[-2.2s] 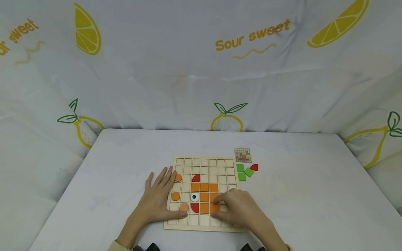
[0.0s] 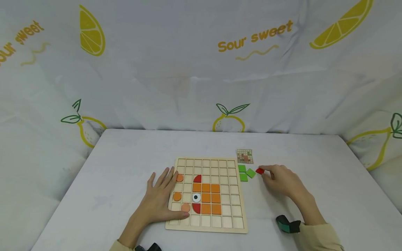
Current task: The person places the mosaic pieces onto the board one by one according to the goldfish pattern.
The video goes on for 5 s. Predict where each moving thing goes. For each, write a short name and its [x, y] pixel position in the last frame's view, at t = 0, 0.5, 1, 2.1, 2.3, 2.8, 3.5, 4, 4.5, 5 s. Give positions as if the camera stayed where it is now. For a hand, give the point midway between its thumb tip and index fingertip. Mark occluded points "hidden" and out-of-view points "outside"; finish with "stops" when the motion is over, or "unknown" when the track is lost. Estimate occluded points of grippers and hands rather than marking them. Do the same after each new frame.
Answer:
red quarter-circle tile: [259, 171] [261, 183] [259, 189] [252, 193] [247, 194] [230, 203] [226, 207] stops
right hand: [267, 175] [266, 188] [265, 195] [254, 197] [249, 199] [233, 206] [229, 211] stops

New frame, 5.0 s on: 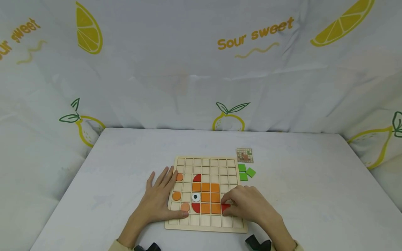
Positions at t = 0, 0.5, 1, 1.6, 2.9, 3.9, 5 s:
green square tile: [244, 176] [244, 176] [244, 176] [244, 180] [242, 178] [225, 174] [224, 179]
right hand: [226, 212] [240, 189] [247, 179] [248, 183] [246, 181] [229, 177] [227, 181]

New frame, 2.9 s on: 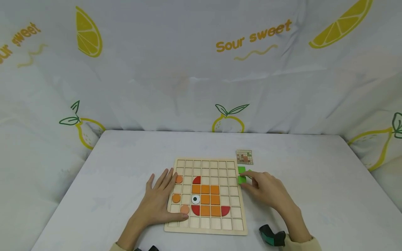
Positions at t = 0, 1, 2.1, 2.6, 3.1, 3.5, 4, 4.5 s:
green square tile: [242, 180] [224, 175] [223, 181] stops
right hand: [246, 183] [229, 178] [226, 182] [242, 175] [253, 176] [257, 179] [257, 179] [254, 175]

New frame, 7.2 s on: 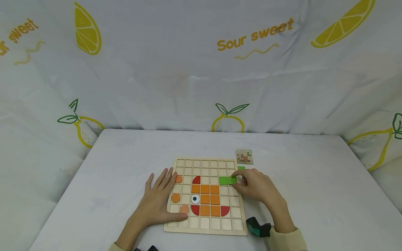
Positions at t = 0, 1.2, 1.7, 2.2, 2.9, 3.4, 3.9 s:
green square tile: [241, 168] [242, 171] [242, 171] [240, 170] [229, 170] [224, 171] hidden
right hand: [238, 184] [247, 173] [247, 174] [244, 172] [233, 172] [228, 173] unknown

